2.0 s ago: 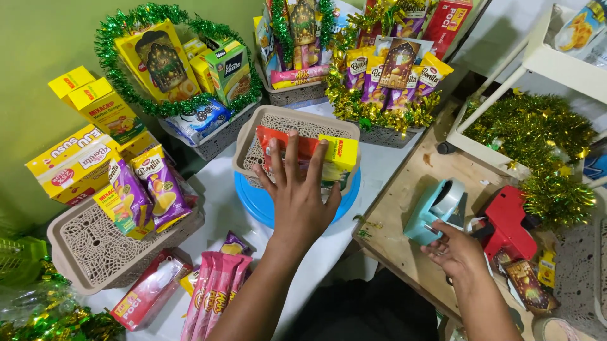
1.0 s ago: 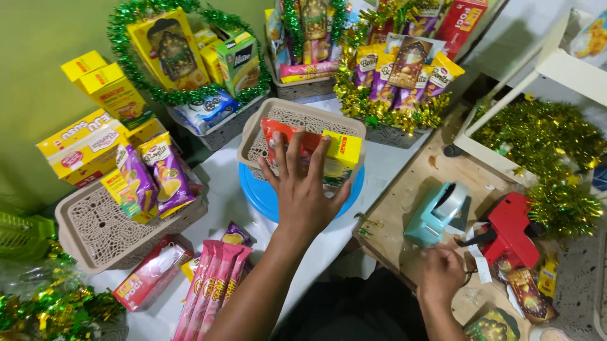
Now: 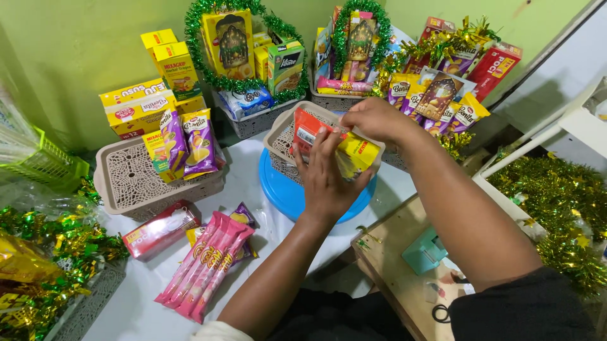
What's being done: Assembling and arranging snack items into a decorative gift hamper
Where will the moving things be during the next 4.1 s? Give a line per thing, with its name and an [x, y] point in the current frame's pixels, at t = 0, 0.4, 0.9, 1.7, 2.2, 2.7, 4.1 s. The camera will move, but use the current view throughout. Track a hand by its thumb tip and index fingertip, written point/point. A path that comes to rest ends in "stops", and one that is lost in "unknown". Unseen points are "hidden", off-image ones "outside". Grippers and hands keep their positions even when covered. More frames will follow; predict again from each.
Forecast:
orange biscuit packet: [311, 130] [309, 132] [309, 131] [311, 135] [313, 135] [351, 149] [351, 149]
small yellow and green box: [357, 155] [357, 158] [355, 159] [355, 157] [359, 157] [387, 138] [387, 138]
beige lidded plastic basket: [318, 145] [318, 145] [318, 145] [318, 145] [318, 145] [318, 145] [326, 154]
left hand: [369, 167]/[339, 130] [370, 169]/[346, 134] [369, 168]/[342, 134] [369, 169]/[343, 136] [371, 172]/[347, 139] [314, 217]/[297, 194] [300, 233]/[300, 213]
right hand: [338, 125]/[344, 141] [337, 130]/[347, 142] [344, 135]/[359, 147] [346, 133]/[356, 131] [389, 131]/[393, 125] [349, 223]/[356, 200] [349, 231]/[348, 216]

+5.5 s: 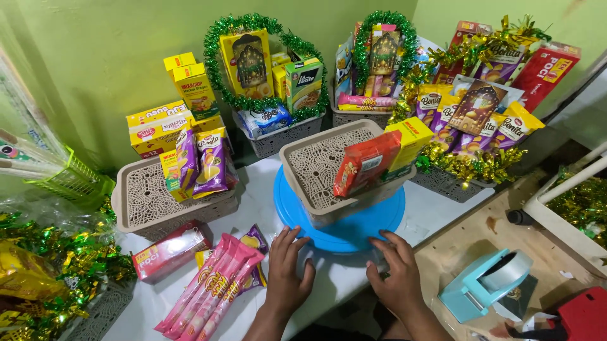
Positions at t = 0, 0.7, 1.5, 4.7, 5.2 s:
orange biscuit packet: [366, 165] [366, 165] [350, 168] [366, 143] [366, 143]
small yellow and green box: [407, 146] [407, 146] [419, 138] [347, 107] [347, 107]
left hand: [309, 261]/[309, 241] [297, 241]/[294, 239] [322, 194]/[322, 178] unknown
right hand: [372, 261]/[370, 240] [362, 266]/[361, 248] [361, 169]/[346, 138] [318, 287]/[317, 253] [373, 266]/[379, 237]

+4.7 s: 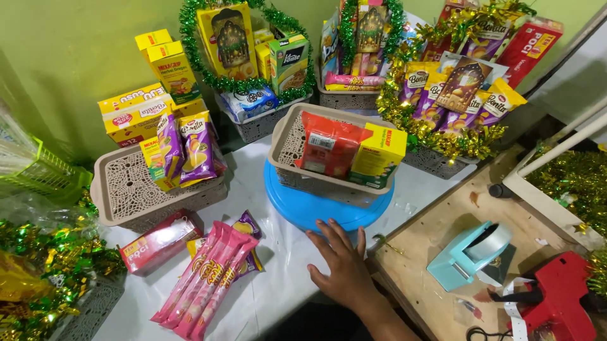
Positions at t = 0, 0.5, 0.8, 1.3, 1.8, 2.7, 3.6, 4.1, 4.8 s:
orange biscuit packet: [331, 147] [331, 147] [331, 147] [331, 147] [331, 147] [363, 110] [379, 73] [397, 106] [362, 108]
small yellow and green box: [378, 155] [378, 155] [378, 155] [378, 155] [378, 155] [330, 81] [334, 89] [331, 83] [305, 86]
right hand: [310, 267]/[308, 234] [363, 243]/[368, 215] [364, 242]/[372, 214] [363, 240]/[373, 212] [361, 242]/[364, 214] [353, 136]/[382, 116] [391, 78]/[409, 69] [415, 86]/[439, 61] [375, 116]/[370, 84]

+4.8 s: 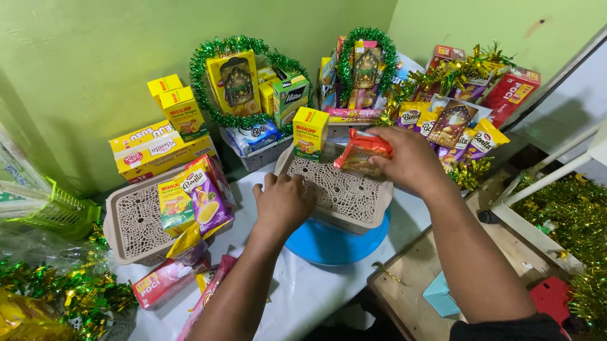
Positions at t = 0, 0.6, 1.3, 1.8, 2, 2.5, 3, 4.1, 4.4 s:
orange biscuit packet: [362, 154] [344, 143] [326, 143] [328, 145] stops
small yellow and green box: [310, 134] [298, 139] [295, 145] [299, 146] [300, 147] [301, 147] [304, 151] stops
left hand: [315, 198]/[300, 184] [293, 147]/[288, 110] [291, 154]/[284, 132] [295, 152]/[289, 136] [296, 152]/[292, 133] [295, 154]/[294, 127] [310, 127]/[315, 113] [301, 129]/[301, 128] [298, 128]/[298, 126]
right hand: [375, 162]/[370, 132] [353, 147]/[344, 121] [334, 146]/[319, 124] [337, 146]/[323, 126] [338, 146]/[322, 126] [336, 147]/[326, 125] [321, 141]/[316, 128] stops

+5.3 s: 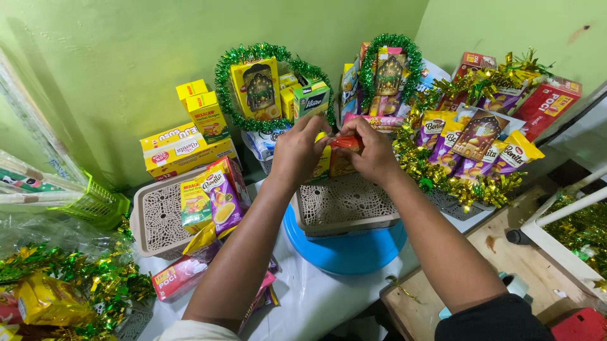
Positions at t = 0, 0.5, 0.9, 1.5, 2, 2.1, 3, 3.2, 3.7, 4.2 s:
left hand: [329, 137]/[328, 130] [330, 152]/[332, 143] [327, 156]/[332, 136] [314, 158]/[316, 137] [310, 160]/[317, 138] [311, 160]/[317, 136] [391, 240]/[399, 220] [493, 324]/[508, 308] [480, 337]/[481, 299] [448, 317]/[472, 303]
right hand: [336, 150]/[339, 133] [344, 152]/[341, 133] [373, 164]/[381, 132] [342, 207]/[343, 191] [314, 219]/[331, 205] [318, 217]/[337, 209] [533, 303]/[535, 290] outside [487, 324]/[486, 319] [479, 325]/[480, 328]

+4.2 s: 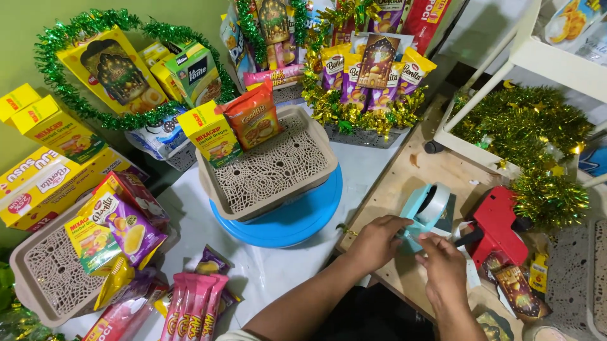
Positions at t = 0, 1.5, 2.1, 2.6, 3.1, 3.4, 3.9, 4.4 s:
left hand: [396, 241]/[412, 221] [261, 158]/[244, 114] [201, 112]/[195, 101] [211, 112]/[215, 101] [213, 108]/[215, 107] [211, 107]/[214, 105] [222, 111]/[217, 111] [225, 110]/[223, 110]
right hand: [422, 236]/[423, 237] [277, 166]/[293, 161] [220, 99]/[234, 101] [228, 102]/[240, 105] [227, 100]/[240, 104] [228, 102]/[241, 103] [239, 106]/[235, 94] [234, 106]/[229, 105]

